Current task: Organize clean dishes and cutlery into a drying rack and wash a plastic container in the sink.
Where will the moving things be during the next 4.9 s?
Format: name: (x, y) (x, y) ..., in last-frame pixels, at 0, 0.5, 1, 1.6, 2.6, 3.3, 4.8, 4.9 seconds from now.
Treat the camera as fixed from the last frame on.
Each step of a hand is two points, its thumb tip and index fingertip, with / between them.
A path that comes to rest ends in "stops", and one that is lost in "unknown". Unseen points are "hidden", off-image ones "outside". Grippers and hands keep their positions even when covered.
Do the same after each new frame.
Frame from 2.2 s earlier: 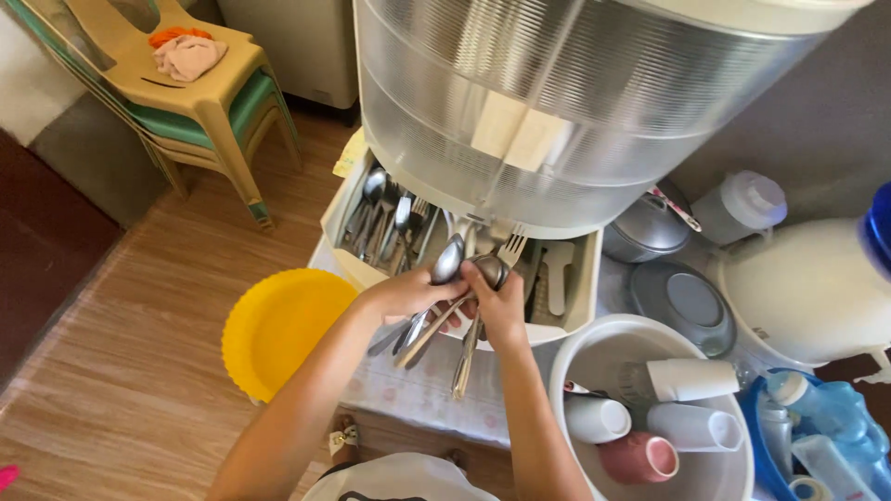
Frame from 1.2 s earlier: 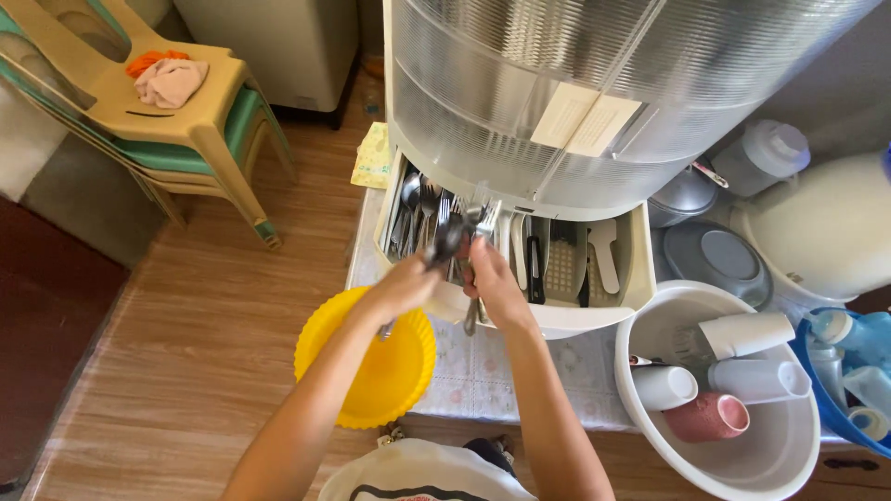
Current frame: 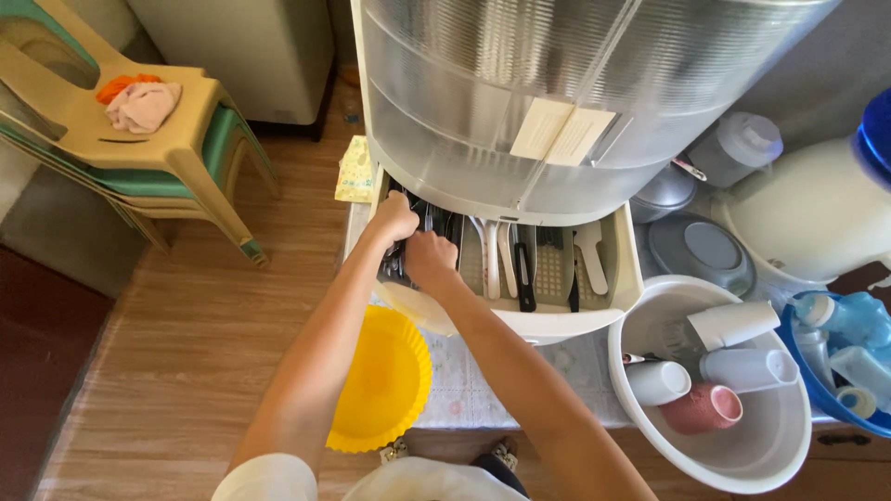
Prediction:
bunch of metal forks: (434, 237) (432, 264) (434, 263) stops
kitchen knife: (636, 358) (636, 358) (636, 358) (636, 358) hidden (784, 372) (735, 346) (721, 356)
left hand: (407, 216)/(396, 203) (397, 223)/(388, 200) (413, 218)/(380, 185) (397, 203)/(387, 188) (618, 365)/(639, 321) (631, 352)/(628, 356) (510, 329)/(486, 319) (527, 373)/(493, 357)
right hand: (408, 257)/(416, 254) (409, 246)/(428, 242) (435, 252)/(447, 258) (436, 246)/(439, 247) (638, 351)/(632, 342) (785, 347)/(785, 339) (754, 323)/(754, 314) (761, 337)/(760, 330)

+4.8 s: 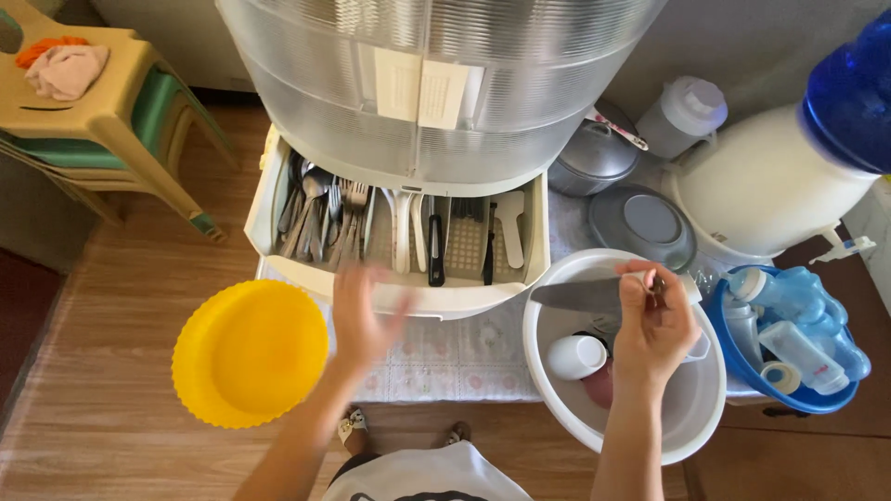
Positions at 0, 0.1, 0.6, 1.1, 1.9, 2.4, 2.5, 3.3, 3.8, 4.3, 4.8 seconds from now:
cream cutlery drawer: (400, 244) (400, 244) (403, 224) (410, 190) (414, 196) stops
cream drawer with bowls: hidden hidden hidden (413, 224) (415, 242) (418, 254) (417, 254) (415, 251) (409, 225) (392, 235) (392, 235)
kitchen knife: (599, 294) (592, 306) (577, 300) (537, 251) (521, 263) (472, 267) (453, 263) (422, 263) hidden hidden hidden
tall white cup: (688, 289) (688, 289) (688, 289) (688, 289) (688, 289) (688, 289) (688, 289) (688, 289) (688, 289) (688, 289) (639, 279)
translucent plastic cup: (696, 344) (696, 344) (696, 344) (696, 344) (696, 344) (696, 344) (696, 344) (696, 344) (696, 344) (696, 344) (651, 322)
left hand: (414, 289)/(388, 278) (434, 335)/(395, 316) (429, 269)/(376, 230) (444, 183)/(428, 126) (401, 236)/(413, 241) (398, 271)/(400, 287) (405, 274)/(408, 281) (413, 276)/(422, 277) (417, 230)/(422, 232) (516, 249)/(508, 229) (614, 306)/(614, 258)
right hand: (630, 275)/(632, 267) (640, 291)/(641, 284) (634, 283)/(631, 281) (586, 223)/(582, 217) (565, 243)/(570, 239) (513, 269)/(516, 265) (494, 262)/(496, 258) (452, 266)/(450, 260) (545, 324)/(546, 317) (660, 323)/(682, 316) (623, 341)/(664, 312)

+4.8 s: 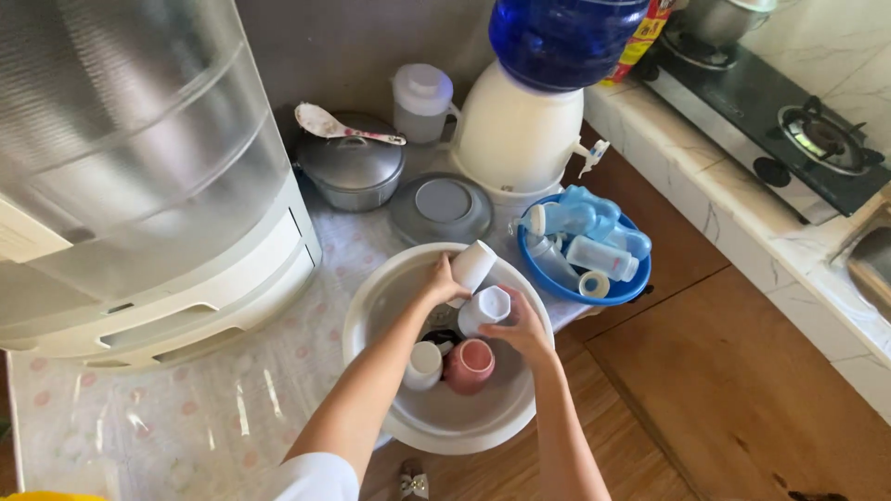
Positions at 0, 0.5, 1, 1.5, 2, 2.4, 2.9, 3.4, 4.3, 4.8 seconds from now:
tall white cup: (469, 269) (430, 284) (386, 324) (342, 359) hidden hidden hidden outside hidden hidden
white mug: (422, 365) (422, 365) (417, 363) (409, 353) (395, 305) outside outside outside hidden hidden
left hand: (471, 296)/(450, 255) (444, 303)/(407, 273) (408, 313)/(363, 288) (388, 318)/(339, 294) (305, 366)/(237, 335) outside outside outside (408, 303)/(384, 261) (426, 325)/(404, 273)
right hand: (480, 333)/(500, 287) (478, 340)/(504, 288) (414, 377)/(420, 325) (410, 369)/(426, 313) (432, 286)/(404, 281) (138, 79)/(105, 35) unknown

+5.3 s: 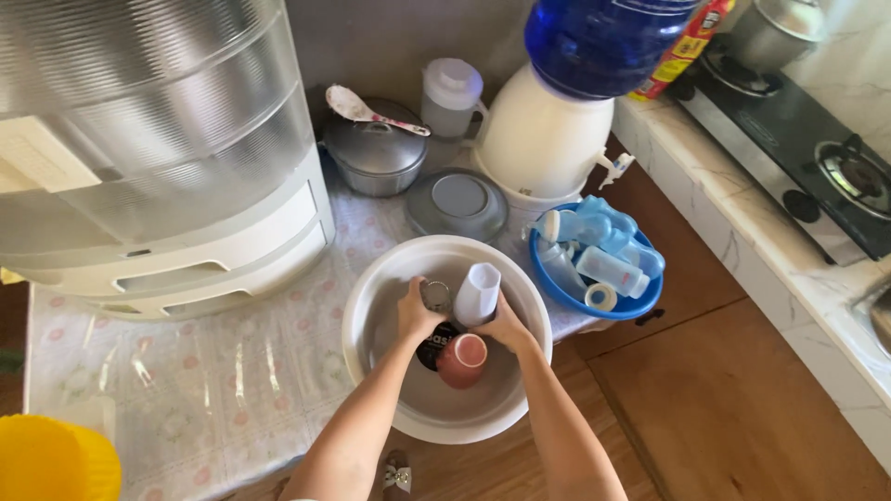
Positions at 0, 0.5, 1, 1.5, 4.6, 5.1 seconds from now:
translucent plastic cup: (477, 294) (484, 280) (287, 155) hidden outside hidden
clear drinking glass: (434, 298) (418, 299) (225, 249) hidden outside outside
left hand: (449, 312)/(426, 279) (432, 316)/(408, 285) (283, 276)/(207, 212) unknown
right hand: (464, 332)/(481, 278) (472, 319)/(484, 288) (394, 230)/(410, 173) outside outside unknown

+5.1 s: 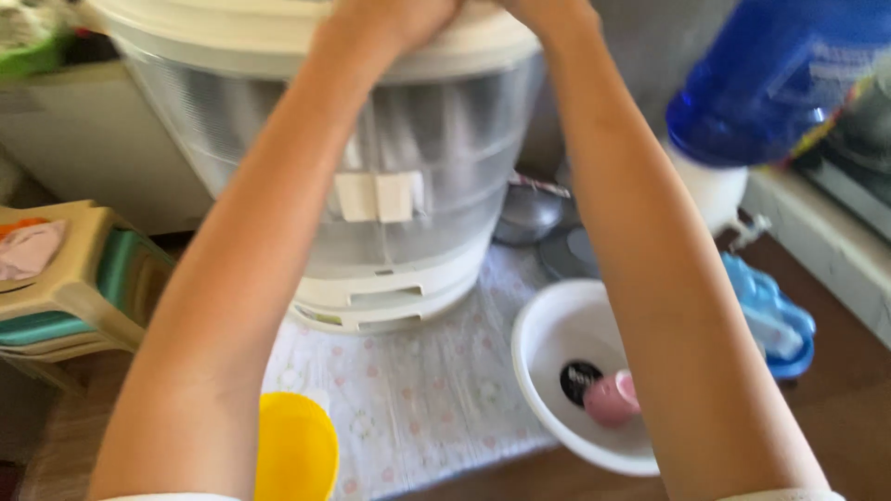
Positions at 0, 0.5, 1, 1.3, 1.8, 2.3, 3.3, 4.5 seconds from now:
pink cup: (613, 398) (613, 398) (587, 380) (607, 328) (685, 58) outside outside hidden

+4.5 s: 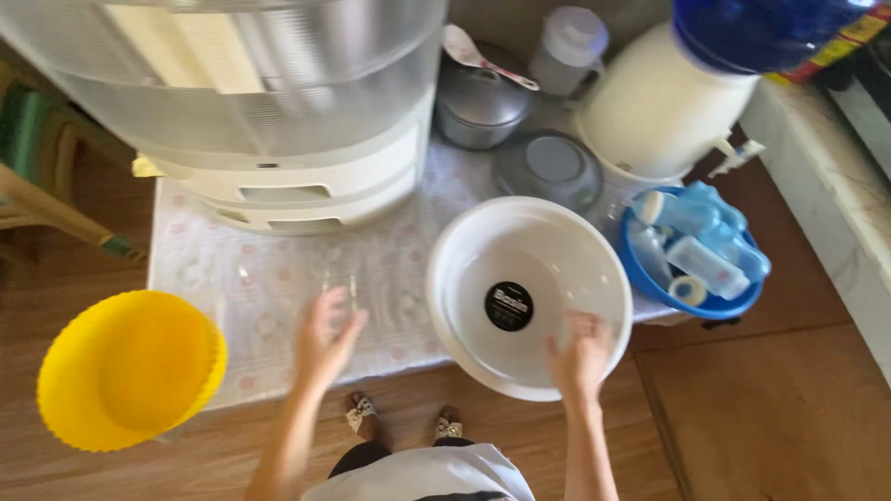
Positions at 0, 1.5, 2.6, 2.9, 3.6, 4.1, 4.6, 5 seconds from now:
white plastic basin: (529, 298) outside outside outside outside outside outside outside
left hand: (367, 315)/(340, 289) (801, 449)/(804, 436) outside outside outside outside outside outside
right hand: (540, 336)/(554, 317) outside outside outside outside outside outside outside

